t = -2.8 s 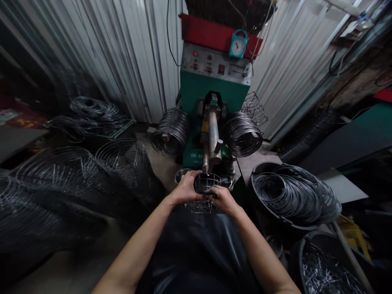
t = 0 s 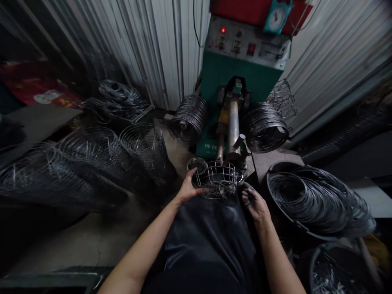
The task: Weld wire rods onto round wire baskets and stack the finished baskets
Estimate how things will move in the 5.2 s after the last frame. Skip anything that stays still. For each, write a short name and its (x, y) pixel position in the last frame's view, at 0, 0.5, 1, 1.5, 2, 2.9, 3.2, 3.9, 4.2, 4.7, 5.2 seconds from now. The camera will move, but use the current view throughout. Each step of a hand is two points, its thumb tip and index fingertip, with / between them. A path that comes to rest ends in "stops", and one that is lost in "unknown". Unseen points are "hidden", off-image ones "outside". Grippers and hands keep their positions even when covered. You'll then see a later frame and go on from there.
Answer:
round wire basket: (217, 180) (213, 180) (218, 193) (222, 193) (218, 195) (218, 182) (218, 182) (219, 171) (217, 175) (219, 182) (218, 179)
left hand: (207, 190)/(196, 169) (205, 189)/(197, 168) (210, 203)/(207, 176) (219, 203)/(221, 177) (216, 201)/(216, 176) (214, 184)/(216, 162) (216, 182)/(216, 162) (219, 170)/(214, 152) (218, 174)/(214, 154) (218, 183)/(215, 161) (220, 157)/(212, 161)
right hand: (247, 188)/(248, 187) (245, 202)/(246, 199) (248, 212)/(248, 210) (233, 206)/(230, 193) (224, 204)/(218, 198) (222, 186)/(217, 185) (222, 184)/(217, 183) (228, 190)/(225, 186) (229, 212)/(227, 209) (232, 207)/(229, 207) (227, 160)/(225, 161)

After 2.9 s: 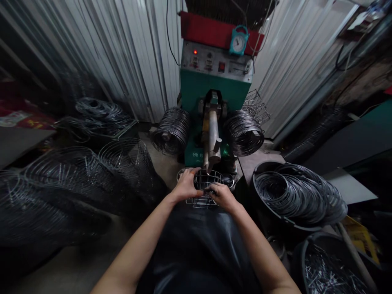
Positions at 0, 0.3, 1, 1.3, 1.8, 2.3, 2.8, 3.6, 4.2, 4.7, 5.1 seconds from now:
round wire basket: (205, 189) (204, 188) (205, 177) (204, 182) (206, 188) (205, 185) (209, 188) (193, 208) (190, 224) (188, 241) (197, 252)
left hand: (201, 191)/(201, 169) (203, 189)/(202, 168) (205, 176)/(199, 159) (205, 180)/(199, 161) (205, 189)/(200, 168) (204, 163)/(199, 168) (186, 190)/(188, 187) (22, 153)/(35, 152) (103, 177)/(105, 170) (168, 230)/(168, 206) (186, 235)/(183, 214)
right hand: (208, 192)/(204, 191) (208, 190)/(204, 189) (215, 195)/(213, 192) (219, 217)/(217, 215) (221, 212)/(218, 212) (213, 165)/(211, 167) (218, 167)/(218, 170) (213, 200)/(213, 197) unknown

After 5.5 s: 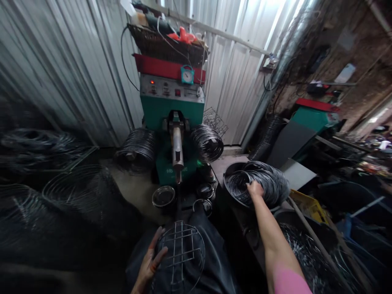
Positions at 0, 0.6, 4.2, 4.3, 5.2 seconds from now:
round wire basket: (179, 256) (173, 251) (152, 248) (152, 248) (172, 253)
left hand: (165, 244)/(161, 228) (162, 245)/(159, 228) (133, 151)/(136, 142) (137, 176)/(141, 163) (147, 246)/(150, 241)

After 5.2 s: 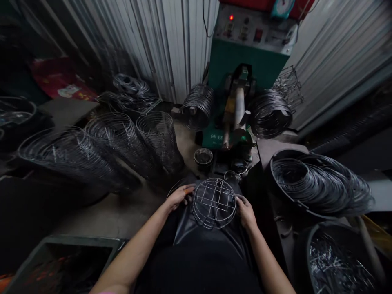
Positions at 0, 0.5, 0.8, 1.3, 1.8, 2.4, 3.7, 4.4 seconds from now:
wire ring with cross rods: (180, 194) (180, 194) (180, 194) (180, 194) (180, 194) (180, 194) (180, 194) (213, 183)
left hand: (195, 188)/(196, 185) (196, 197)/(199, 188) (198, 195)/(201, 187) (197, 194)/(202, 186) (191, 217)/(198, 190) (198, 228)/(199, 192) (197, 220)/(198, 189) (218, 222)/(225, 201)
right hand: (236, 196)/(233, 196) (233, 197)/(231, 193) (233, 199)/(231, 194) (233, 197)/(233, 195) (229, 206)/(229, 198) (230, 210)/(230, 200) (230, 206)/(231, 195) (240, 187)/(232, 182)

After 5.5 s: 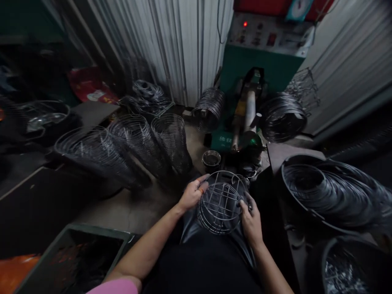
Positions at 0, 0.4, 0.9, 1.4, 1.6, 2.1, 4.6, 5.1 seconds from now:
round wire basket: (220, 207) (220, 207) (220, 208) (220, 208) (222, 209) (224, 208) (220, 192) (220, 192)
wire ring with cross rods: (223, 196) (223, 203) (222, 205) (222, 205) (223, 206) (223, 206) hidden hidden
left hand: (209, 184)/(210, 176) (210, 191)/(212, 184) (211, 196)/(210, 186) (210, 200)/(209, 189) (215, 223)/(208, 187) (215, 225)/(209, 188) (177, 125)/(174, 124) (188, 134)/(185, 128)
right hand: (242, 199)/(245, 190) (242, 200)/(240, 193) (241, 205)/(240, 196) (240, 208)/(241, 196) (236, 215)/(242, 197) (234, 214)/(242, 197) unknown

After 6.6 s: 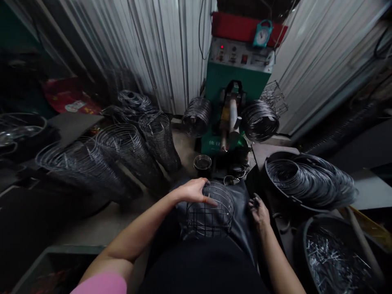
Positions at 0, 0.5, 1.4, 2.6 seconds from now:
round wire basket: (209, 209) (219, 189) (220, 176) (220, 169)
left hand: (216, 204)/(209, 186) (217, 191)/(216, 168) (217, 180)/(219, 165) (218, 167)/(219, 160)
right hand: (255, 197)/(255, 195) (247, 196)/(247, 195) (225, 178)/(221, 176) (224, 167)/(221, 166)

